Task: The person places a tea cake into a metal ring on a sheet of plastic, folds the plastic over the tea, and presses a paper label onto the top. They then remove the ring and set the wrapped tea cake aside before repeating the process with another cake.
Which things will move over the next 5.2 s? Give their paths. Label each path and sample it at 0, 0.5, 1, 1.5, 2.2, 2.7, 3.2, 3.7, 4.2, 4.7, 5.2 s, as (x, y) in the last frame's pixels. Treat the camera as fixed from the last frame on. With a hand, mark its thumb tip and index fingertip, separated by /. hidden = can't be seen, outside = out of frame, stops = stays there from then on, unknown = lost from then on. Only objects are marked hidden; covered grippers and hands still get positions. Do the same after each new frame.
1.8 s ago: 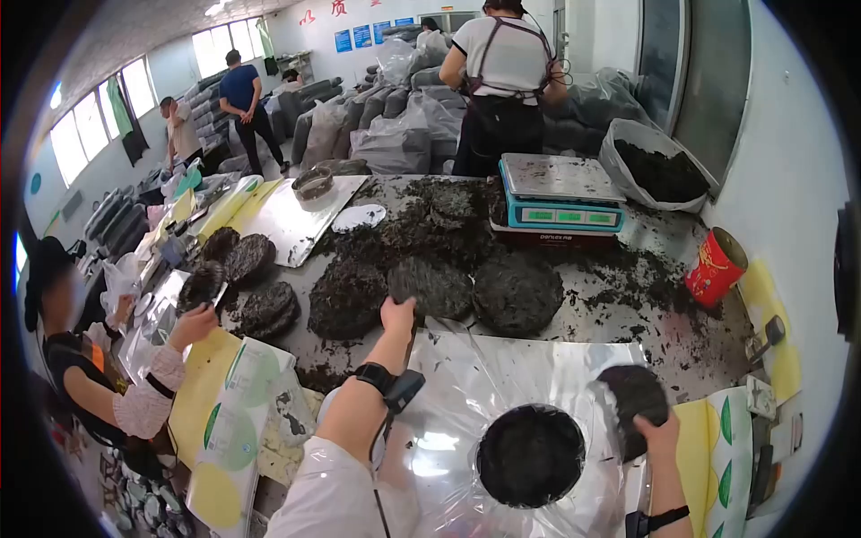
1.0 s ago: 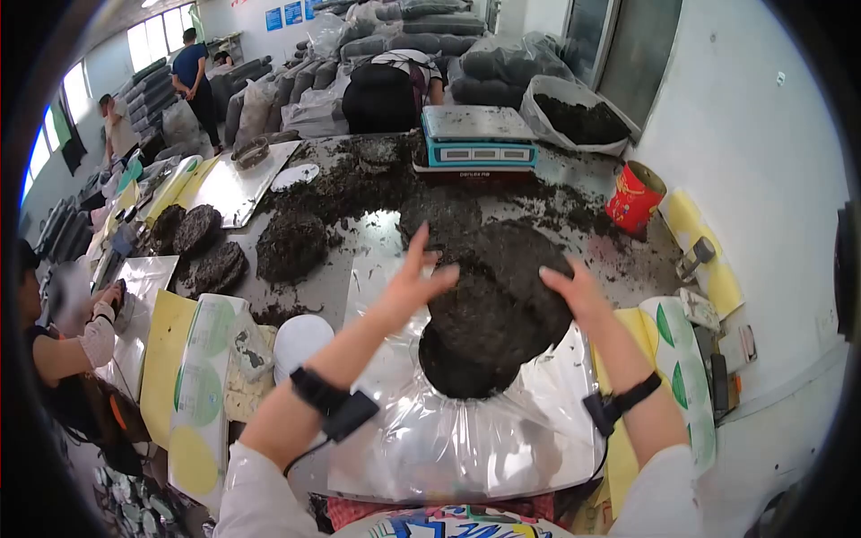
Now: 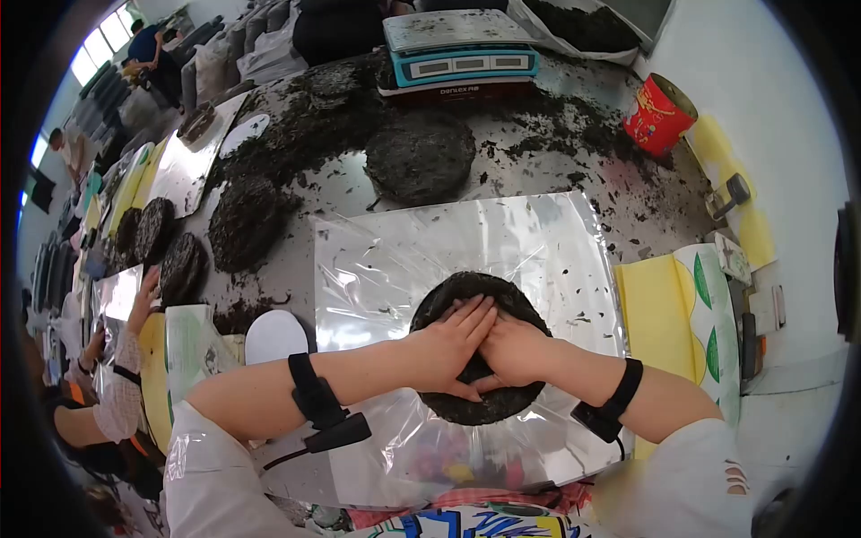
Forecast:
dark round tea cake: (479, 347) (481, 346) (473, 335) (477, 333) (476, 353) (474, 363) (474, 363) (476, 383) (469, 369) stops
clear plastic sheet: (471, 343) (471, 343) (471, 343) (471, 343) (471, 343) (493, 334) (487, 307) (487, 338) (471, 358) stops
left hand: (481, 397)/(496, 309) (475, 412)/(493, 375) (457, 390)/(453, 386) (487, 245)/(468, 232) (340, 443)/(322, 412) (500, 413)/(484, 401) (505, 408)/(511, 380) (469, 377)/(445, 317) (455, 370)/(467, 363) (481, 380)/(486, 338) (488, 398)/(493, 349)
right hand: (478, 393)/(471, 323) (477, 365)/(457, 310) (483, 362)/(502, 362) (481, 384)/(457, 323) (472, 401)/(458, 338) (589, 431)/(591, 411) (501, 397)/(496, 377) (480, 426)/(470, 402) (472, 381)/(470, 363) (505, 395)/(501, 376) (498, 342)/(512, 299)

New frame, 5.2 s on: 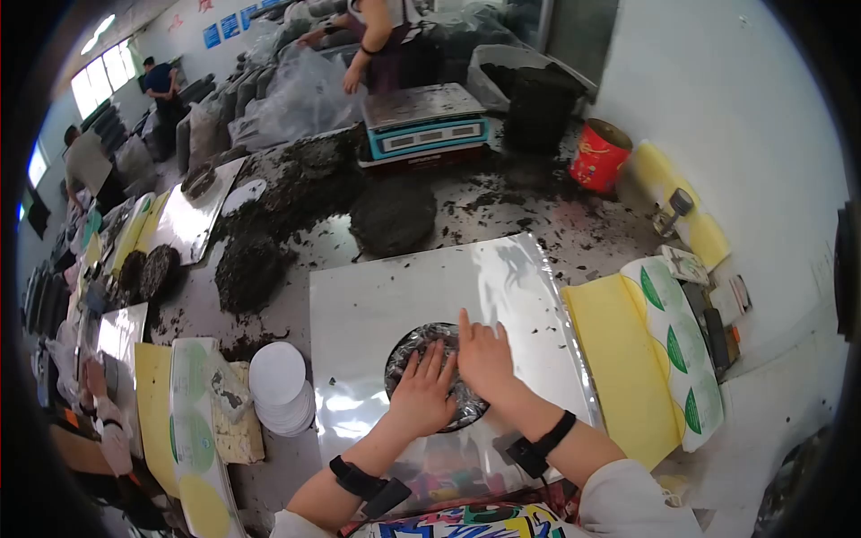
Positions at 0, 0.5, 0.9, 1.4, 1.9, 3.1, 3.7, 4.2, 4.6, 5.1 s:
dark round tea cake: (440, 377) (440, 378) (440, 378) (440, 378) (440, 378) (440, 378) (403, 345) hidden hidden hidden
metal ring: (440, 378) (440, 378) (440, 378) (440, 378) (440, 378) (392, 434) (450, 462) (450, 462) (465, 431) (466, 383)
clear plastic sheet: (440, 374) (440, 378) (440, 378) (440, 378) (440, 378) (440, 378) (403, 345) hidden hidden hidden
round green paper label: (702, 405) (708, 404) (704, 404) (686, 319) (431, 376) (440, 391) hidden hidden hidden hidden
left hand: (457, 398)/(456, 356) (455, 399)/(455, 357) (453, 400)/(456, 356) (458, 393)/(448, 351) (446, 404)/(451, 379) (347, 402)/(348, 396) (367, 358)/(359, 337) unknown
right hand: (461, 352)/(469, 318) (689, 417)/(705, 406) (695, 416)/(702, 419) (666, 383)/(687, 349) (420, 396)/(429, 346) (496, 387)/(511, 357) (453, 360)/(455, 335) unknown

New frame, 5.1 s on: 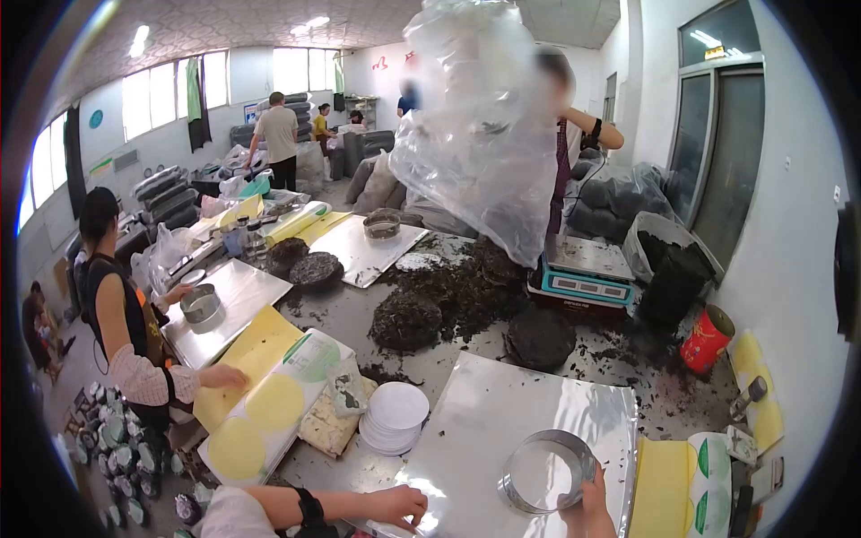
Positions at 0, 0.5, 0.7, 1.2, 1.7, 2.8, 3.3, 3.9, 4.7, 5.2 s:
dark round tea cake: (541, 338) (541, 338) (541, 338) (541, 338) (539, 335) (541, 449) (541, 448) (538, 433) (544, 446) (544, 446)
flat dark tea slab: hidden hidden hidden hidden hidden (544, 343) (544, 343) (539, 338) (567, 383) (582, 393)
metal ring: (549, 472) (457, 518) (528, 471) (537, 456) stops
left hand: (422, 529)/(424, 524) (471, 461)/(468, 466) (464, 482)/(462, 478) (441, 503)/(451, 495) (407, 425)/(404, 422) (527, 484)/(546, 430) (520, 484)/(540, 441) (545, 457)/(544, 437) (515, 411)/(517, 395) (556, 387)/(567, 355)
right hand: (581, 485)/(591, 455) (527, 522)/(524, 484) (547, 499)/(564, 473) outside/(529, 527) (549, 356)/(542, 339) (548, 480)/(557, 429) (554, 431)/(557, 414) (554, 349)/(573, 345) (602, 376)/(590, 374) (606, 384)/(617, 366)

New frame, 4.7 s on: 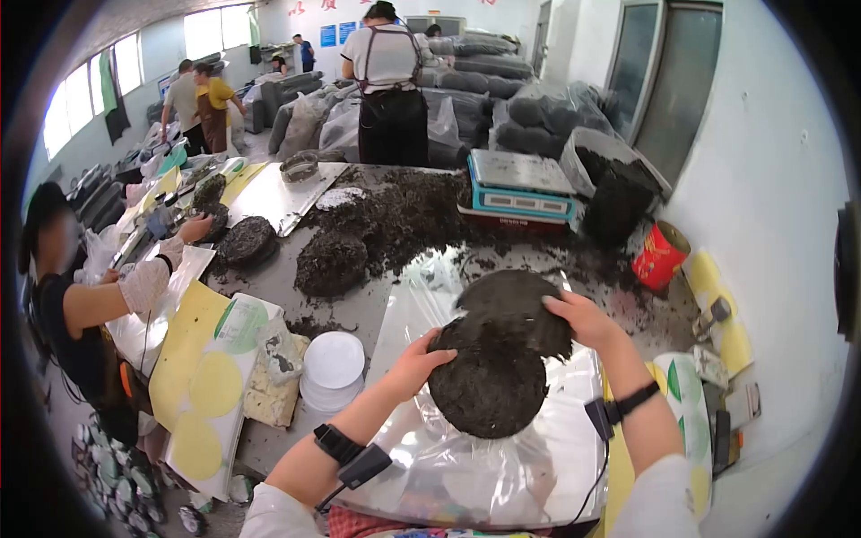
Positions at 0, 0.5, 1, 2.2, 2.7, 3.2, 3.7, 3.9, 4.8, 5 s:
dark round tea cake: (487, 387) (487, 387) (497, 390) (494, 393) (493, 393) (502, 393) (490, 392) (494, 396) (483, 411) (482, 411)
flat dark tea slab: (509, 315) (528, 326) hidden hidden hidden hidden hidden hidden hidden hidden
clear plastic sheet: (482, 397) (482, 397) (482, 397) (482, 397) (482, 397) (489, 379) (501, 382) (507, 386) (483, 397) (492, 402)
left hand: (455, 351)/(456, 332) (497, 320)/(505, 281) (488, 401)/(501, 358) (463, 415)/(469, 416) (444, 390)/(437, 367) (467, 458)/(474, 425) (510, 422)/(488, 424) (509, 422)/(501, 403) (473, 404)/(458, 357) (470, 403)/(481, 371)
right hand: (550, 301)/(535, 299) (556, 311)/(567, 288) (492, 414)/(498, 369) (480, 423)/(489, 370) (482, 426)/(480, 374) (481, 417)/(481, 384) (505, 390)/(503, 373) (558, 453)/(568, 420) (485, 423)/(487, 412) (512, 404)/(529, 372)

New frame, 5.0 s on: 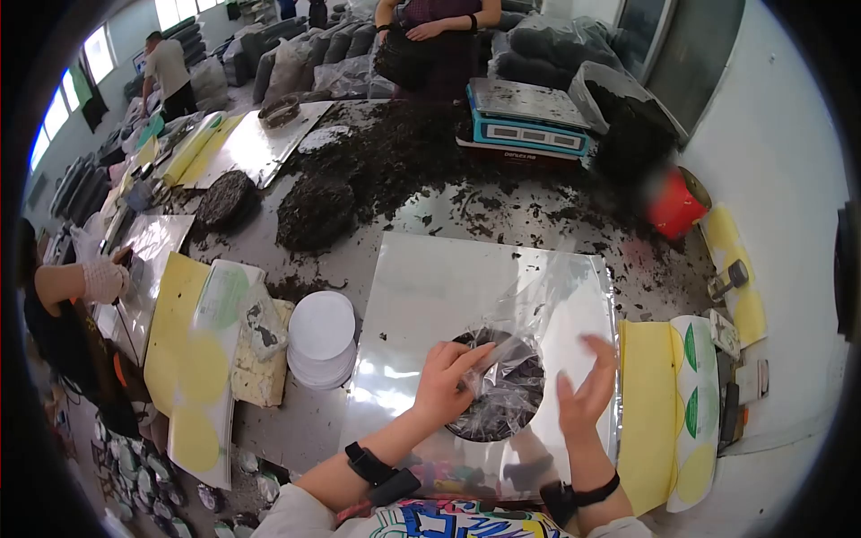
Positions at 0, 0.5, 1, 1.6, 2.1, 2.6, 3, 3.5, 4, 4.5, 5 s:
dark round tea cake: (490, 385) (483, 386) (460, 375) (458, 366) (458, 366) (458, 366) (487, 384) stops
clear plastic sheet: (500, 369) (486, 385) (463, 373) (458, 366) (458, 366) (458, 366) (487, 384) stops
left hand: (476, 378)/(489, 341) (487, 389)/(491, 380) (499, 397)/(496, 363) (496, 399)/(503, 362) unknown
right hand: (525, 385)/(546, 344) (495, 384)/(501, 372) (484, 384)/(485, 356) (483, 394)/(481, 362) unknown

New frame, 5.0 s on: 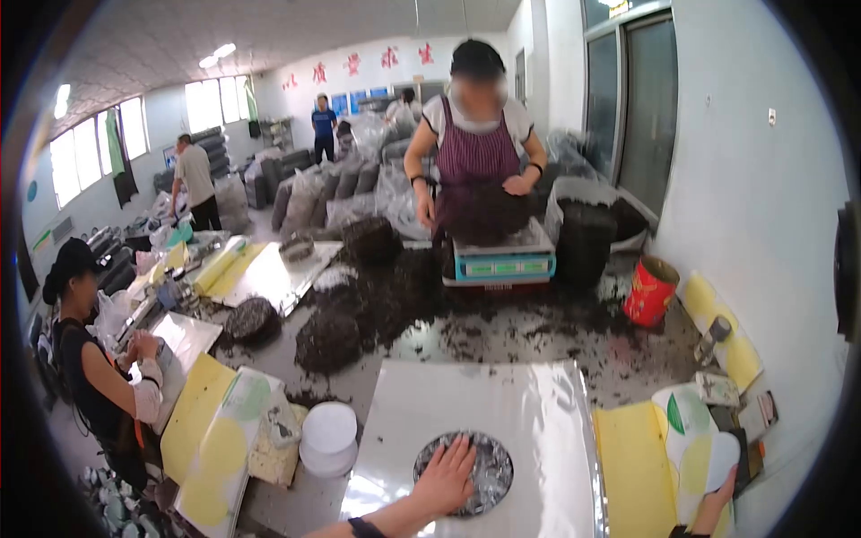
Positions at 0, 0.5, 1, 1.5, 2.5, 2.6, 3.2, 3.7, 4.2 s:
dark round tea cake: (463, 472) (463, 472) (463, 472) (463, 472) (466, 475) (458, 470) (419, 438) outside hidden
metal ring: (463, 473) (463, 473) (463, 473) (463, 473) (405, 518) (428, 536) (453, 534) stops
clear plastic sheet: (463, 472) (463, 472) (463, 472) (463, 472) (466, 475) (458, 470) (419, 438) outside hidden
round green paper label: (709, 464) (501, 474) (456, 459) (450, 466) (464, 475) (455, 471) hidden hidden hidden
round white-backed paper label: hidden hidden hidden hidden hidden hidden (415, 436) outside hidden
left hand: (472, 481)/(475, 449) (475, 478)/(473, 445) (446, 473)/(451, 439) (417, 466)/(413, 430) (383, 473)/(384, 467) (411, 493)/(413, 487) (386, 439)/(380, 425) unknown
right hand: (732, 478)/(739, 475) (518, 510)/(539, 469) (450, 473)/(462, 439) (434, 510)/(425, 484) (512, 469)/(523, 449) (482, 476)/(501, 447) (453, 450)/(458, 425) (408, 501)/(396, 488) (496, 512)/(493, 493)

